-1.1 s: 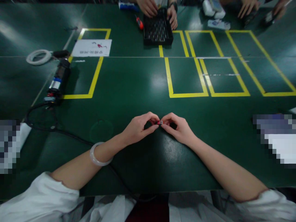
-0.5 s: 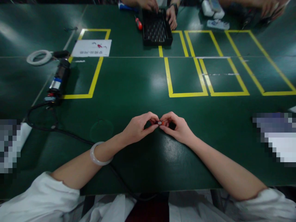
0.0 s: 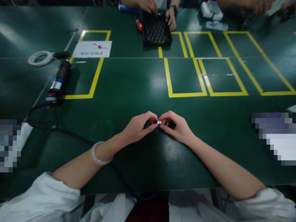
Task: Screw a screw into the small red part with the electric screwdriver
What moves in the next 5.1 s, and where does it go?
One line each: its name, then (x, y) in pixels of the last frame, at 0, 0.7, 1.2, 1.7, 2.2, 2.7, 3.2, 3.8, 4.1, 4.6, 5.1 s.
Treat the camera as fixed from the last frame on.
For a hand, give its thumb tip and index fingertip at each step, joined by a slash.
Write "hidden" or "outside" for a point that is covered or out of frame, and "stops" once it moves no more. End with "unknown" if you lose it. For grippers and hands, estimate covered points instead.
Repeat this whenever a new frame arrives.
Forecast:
black corded electric screwdriver: (60, 78) (60, 78) (60, 78) (59, 79) (92, 87) (142, 92) (144, 92) stops
small red part: (160, 122) (159, 122) (161, 119) (158, 116) (152, 112) (153, 111) (151, 111) (150, 111) (149, 110) stops
left hand: (158, 125)/(158, 122) (158, 125)/(157, 122) (121, 99)/(120, 89) (70, 98)/(55, 97) (102, 109)/(92, 97) (146, 117)/(140, 98) (148, 119)/(142, 100) stops
right hand: (161, 126)/(160, 122) (161, 126)/(161, 122) (162, 122)/(162, 118) (158, 119)/(159, 115) (153, 114)/(153, 111) (154, 115)/(155, 110) (154, 114)/(154, 112) (153, 113)/(152, 113) (152, 114)/(150, 113) (153, 116)/(149, 113) (153, 117)/(148, 112)

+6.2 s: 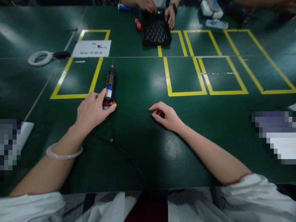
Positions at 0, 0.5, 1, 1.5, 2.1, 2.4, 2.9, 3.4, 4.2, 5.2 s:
black corded electric screwdriver: (110, 87) (70, 77) (63, 74) (60, 74) stops
small red part: (112, 104) (74, 90) (67, 89) (93, 85) (152, 113) (153, 111) (155, 112) (154, 112) (153, 111) (154, 109)
left hand: (116, 104)/(107, 90) (80, 91)/(67, 85) (74, 91)/(59, 86) (94, 86)/(95, 85) (152, 109)/(156, 101) (151, 108)/(156, 107) (153, 113)/(153, 113) (153, 114)/(152, 113) (152, 116)/(150, 110) (94, 83)/(81, 71)

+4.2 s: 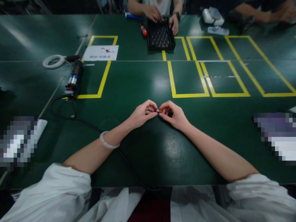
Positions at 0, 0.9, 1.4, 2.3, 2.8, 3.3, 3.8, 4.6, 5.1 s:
black corded electric screwdriver: (74, 76) (74, 76) (76, 75) (147, 89) (157, 93) (158, 93) (157, 93) (107, 78) (78, 74)
small red part: (159, 110) (160, 109) (160, 110) (160, 108) (159, 109) (157, 110) (156, 110) (105, 92) (81, 87)
left hand: (159, 114)/(157, 109) (104, 84)/(93, 73) (85, 93)/(71, 85) (147, 112)/(144, 95) (155, 116)/(155, 98) (156, 117)/(156, 99) (156, 113)/(153, 97) (110, 94)/(101, 83) (86, 88)/(77, 82)

